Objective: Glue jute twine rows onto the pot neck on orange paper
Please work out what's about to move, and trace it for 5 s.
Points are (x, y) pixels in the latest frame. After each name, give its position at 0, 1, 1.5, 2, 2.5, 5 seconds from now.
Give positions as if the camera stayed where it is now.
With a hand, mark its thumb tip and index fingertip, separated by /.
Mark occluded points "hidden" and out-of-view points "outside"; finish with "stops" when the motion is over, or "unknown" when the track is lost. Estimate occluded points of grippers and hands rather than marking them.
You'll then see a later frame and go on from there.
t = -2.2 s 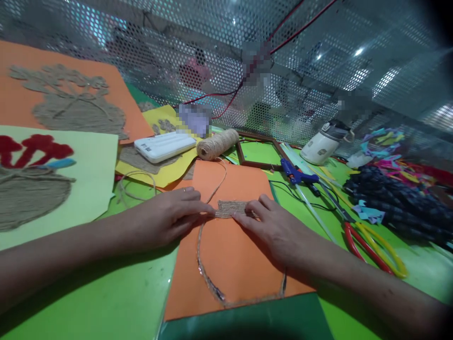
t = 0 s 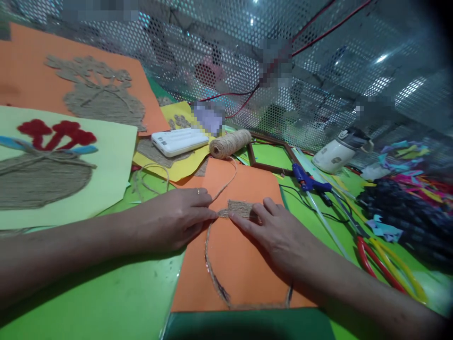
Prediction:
blue hot glue gun: (306, 180) (306, 180) (306, 180) (306, 180) (306, 180) (333, 152)
right hand: (263, 232)/(230, 215) (260, 227)/(229, 211) (273, 215)/(250, 204) (256, 231)/(236, 220) (265, 233)/(244, 220) (316, 163)/(318, 152)

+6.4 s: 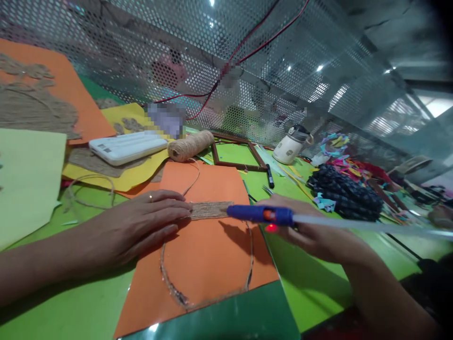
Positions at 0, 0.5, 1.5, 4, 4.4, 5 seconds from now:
blue hot glue gun: (263, 215) (234, 232) (212, 232) hidden hidden (215, 247)
left hand: (171, 227)/(195, 221) (165, 209)/(175, 215) (170, 214)/(164, 227) (169, 221)/(165, 232) stops
right hand: (270, 226)/(253, 215) (240, 246)/(219, 227) (218, 243)/(194, 227) unknown

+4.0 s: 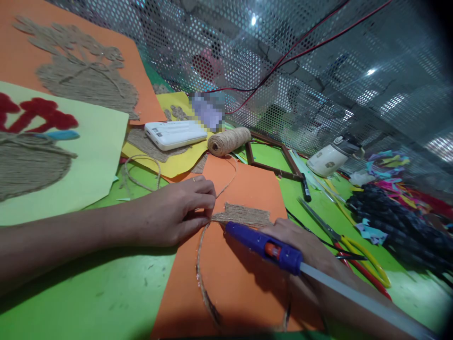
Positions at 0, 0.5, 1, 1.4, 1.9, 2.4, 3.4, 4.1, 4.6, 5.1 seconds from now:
blue hot glue gun: hidden hidden (256, 256) (268, 264) (259, 270) (257, 276) (253, 275) (267, 276) (256, 277) (245, 279)

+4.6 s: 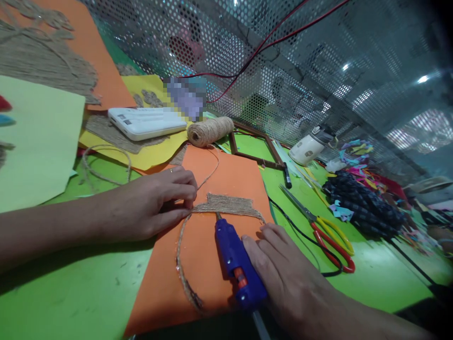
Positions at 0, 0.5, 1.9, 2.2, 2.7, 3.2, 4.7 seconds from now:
blue hot glue gun: (237, 263) (226, 267) (252, 262) (259, 263) (253, 265) (235, 269) (235, 271)
right hand: (266, 267)/(241, 244) (254, 269)/(230, 244) (279, 271)/(254, 247) (286, 273)/(261, 247) (279, 276)/(253, 248) (265, 273)/(240, 249) (261, 277)/(238, 251)

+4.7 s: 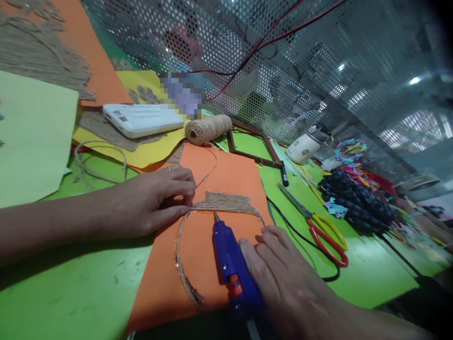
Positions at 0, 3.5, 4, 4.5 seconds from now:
blue hot glue gun: (234, 266) (272, 165) (278, 167) (278, 167)
right hand: (259, 273)/(237, 247) (280, 170)/(271, 162) (267, 214)/(264, 215) (262, 211)/(261, 219)

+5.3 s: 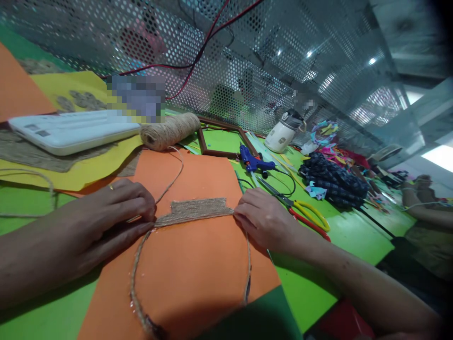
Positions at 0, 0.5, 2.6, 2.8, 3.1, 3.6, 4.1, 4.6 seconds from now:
right hand: (234, 212)/(237, 222) (236, 213)/(237, 225) (249, 208)/(236, 217) (251, 210)/(236, 216) (223, 241)/(213, 216) (219, 251)/(211, 223) (201, 265)/(194, 227) (192, 270)/(186, 221)

